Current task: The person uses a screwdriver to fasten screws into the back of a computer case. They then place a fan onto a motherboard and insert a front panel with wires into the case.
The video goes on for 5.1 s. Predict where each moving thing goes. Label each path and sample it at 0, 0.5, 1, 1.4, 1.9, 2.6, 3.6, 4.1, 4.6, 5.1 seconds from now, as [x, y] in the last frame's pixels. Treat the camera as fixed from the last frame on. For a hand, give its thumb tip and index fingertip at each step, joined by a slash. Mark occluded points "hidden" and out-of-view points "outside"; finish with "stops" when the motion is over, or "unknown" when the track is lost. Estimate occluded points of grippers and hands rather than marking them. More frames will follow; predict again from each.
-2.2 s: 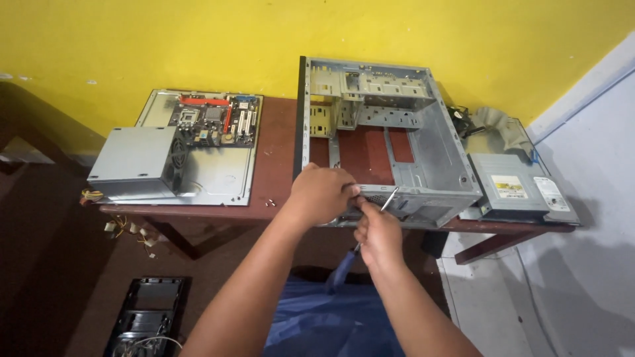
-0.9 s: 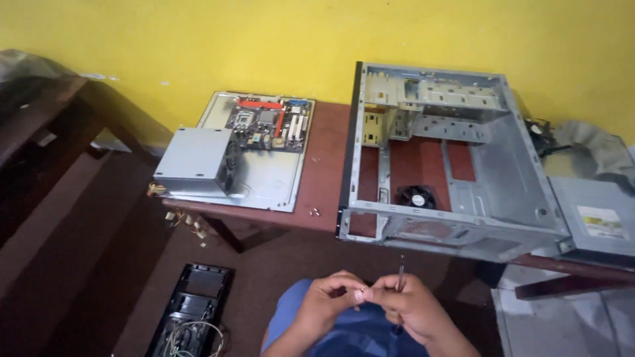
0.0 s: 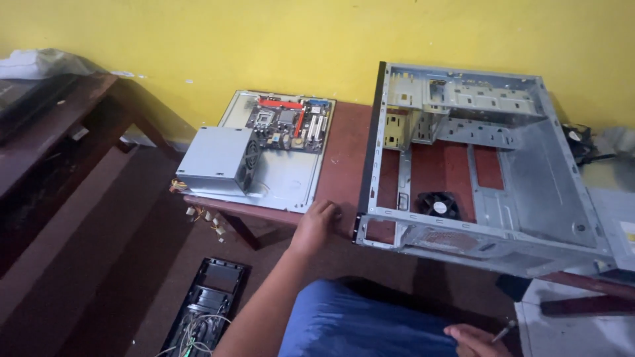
black case fan: [439, 206] [439, 206] [439, 206] [439, 206] [439, 206] [439, 206] [439, 206] [439, 206] [458, 206] [405, 50]
blue-handled screwdriver: [499, 336] [506, 339] [510, 338] [517, 340] [516, 340] [504, 337] [513, 343] [507, 344] [522, 346] outside
small silver screws: [334, 215] [333, 208] [335, 204] [319, 181] [300, 173] [297, 180] [297, 180] [297, 180] [297, 180] hidden
left hand: [335, 220]/[339, 213] [333, 217]/[338, 206] [334, 216]/[338, 206] [316, 180]/[318, 178] [302, 176]/[300, 171] [325, 219]/[327, 219] [310, 188]/[311, 182] [469, 178]/[473, 167] [449, 218]/[460, 208] [407, 81]/[404, 9]
right hand: [456, 332]/[440, 328] [463, 332]/[449, 328] [468, 327]/[457, 327] [473, 327]/[463, 326] [471, 327]/[462, 326] [469, 328]/[459, 327] [475, 330]/[463, 332] [474, 332]/[472, 334] [478, 330]/[467, 330] [488, 332]/[477, 332]

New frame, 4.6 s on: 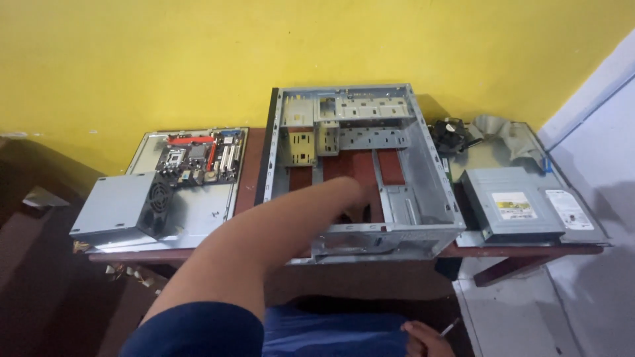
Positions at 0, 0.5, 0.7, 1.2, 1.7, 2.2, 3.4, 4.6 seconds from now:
metal computer case: [357, 171] [357, 171] [357, 171] [357, 171] [357, 171] [357, 171] [315, 167] [334, 151]
black case fan: [359, 213] [245, 89] [160, 106] [188, 186] [194, 201] [191, 204] [179, 221] [179, 221]
blue-handled screwdriver: [446, 330] [460, 338] [450, 331] [447, 328] [448, 330] [431, 334] [418, 265] [450, 246]
left hand: [353, 226]/[364, 215] [258, 115]/[235, 54] [183, 125]/[140, 75] [199, 200]/[182, 173] [209, 200]/[179, 197] [216, 205]/[184, 192] [243, 151]/[220, 144] [249, 142]/[267, 120]
right hand: [409, 325]/[401, 327] [419, 324]/[410, 326] [412, 319]/[404, 323] [409, 317]/[400, 323] [409, 317]/[400, 322] [399, 324]/[380, 330] [401, 276]/[405, 244] [433, 229]/[427, 228]

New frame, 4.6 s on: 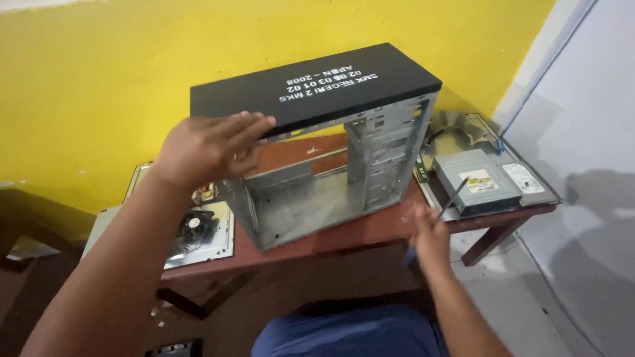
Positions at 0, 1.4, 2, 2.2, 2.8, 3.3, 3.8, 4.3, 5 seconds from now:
metal computer case: [322, 149] [329, 136] [305, 144] [299, 143] [295, 142] [295, 142] [295, 142] [300, 140] [309, 142]
blue-handled screwdriver: [435, 220] [317, 280] [335, 260] [345, 309] [352, 344] [347, 345] [347, 344] [347, 345] [425, 243]
left hand: [252, 143]/[267, 121] [285, 110]/[300, 98] [280, 145]/[281, 123] [280, 145]/[280, 124] [278, 142]/[276, 124] [277, 142]/[275, 127] [275, 140]/[271, 129] [278, 139]/[272, 128] [313, 143]/[300, 131]
right hand: [418, 208]/[413, 209] [303, 284]/[313, 236] [322, 278]/[316, 262] [351, 323]/[347, 319] [360, 348]/[351, 346] [354, 348]/[352, 349] [355, 347]/[351, 347] [354, 350]/[352, 346] [416, 254]/[416, 223]

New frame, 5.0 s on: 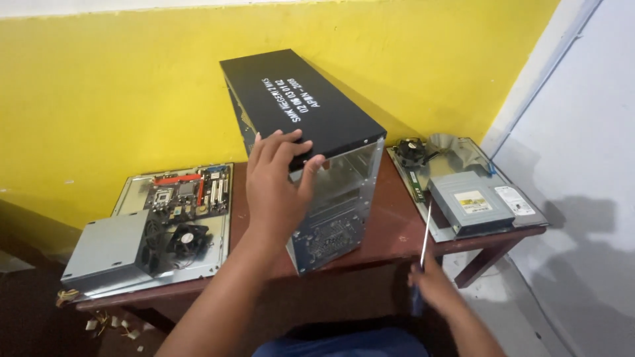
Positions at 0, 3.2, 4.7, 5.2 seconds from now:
metal computer case: [313, 159] [322, 184] stops
blue-handled screwdriver: [422, 263] hidden [397, 229] [397, 229]
black front panel with wires: hidden hidden outside [472, 336]
right hand: [413, 273]/[413, 243] [295, 314]/[289, 303] [477, 332]/[465, 332] [495, 309]/[489, 300]

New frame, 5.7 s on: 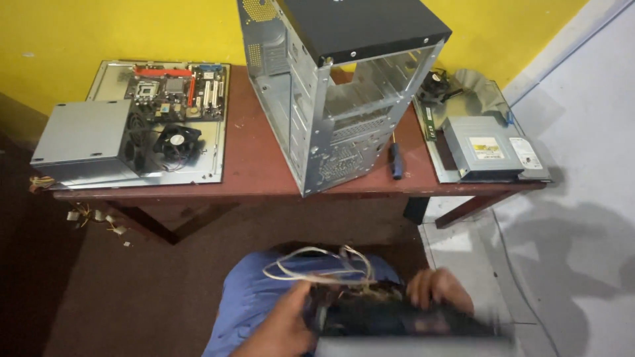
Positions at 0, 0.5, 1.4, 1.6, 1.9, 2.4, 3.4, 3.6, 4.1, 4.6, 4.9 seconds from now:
black front panel with wires: [402, 322] [363, 329] [363, 325] [364, 330] [370, 333] [365, 345] [366, 343] [365, 342] [367, 320] [362, 302] [357, 298]
left hand: [328, 339]/[336, 291] outside outside/[321, 337] [309, 353]/[326, 331] [305, 340]/[325, 331] [356, 287]/[337, 265] [329, 315]/[337, 306] [325, 315]/[339, 305] [327, 321]/[333, 308] [315, 310]/[325, 300] [323, 308]/[330, 300]
right hand: [444, 283]/[438, 299] [361, 296]/[374, 296] [352, 253]/[351, 257] [339, 284]/[346, 265] [356, 258]/[351, 252] [351, 268]/[361, 266] [422, 248]/[415, 244] [470, 269]/[466, 264] [580, 214]/[571, 220] [399, 144]/[377, 134] [394, 140]/[384, 121]

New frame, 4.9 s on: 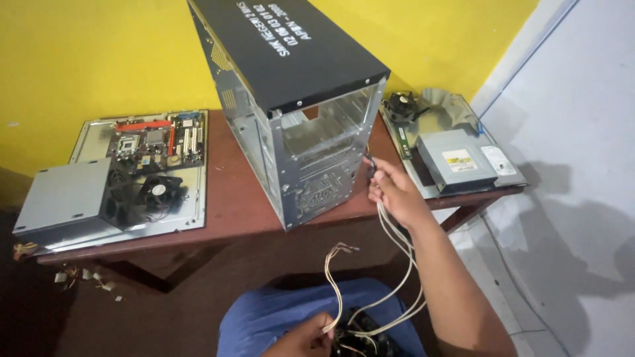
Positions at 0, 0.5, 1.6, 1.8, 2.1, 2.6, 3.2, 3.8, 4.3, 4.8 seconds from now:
black front panel with wires: [357, 337] [362, 334] [365, 338] [364, 346] outside outside outside [367, 347] [358, 347] [361, 348]
right hand: [376, 177]/[364, 160] [374, 185]/[363, 182] [362, 187]/[360, 177] [362, 183]/[361, 188] [361, 203]/[368, 195] [363, 227]/[364, 220] [390, 216]/[381, 213] [383, 206]/[380, 191] [361, 202]/[355, 185] [363, 177]/[371, 169]

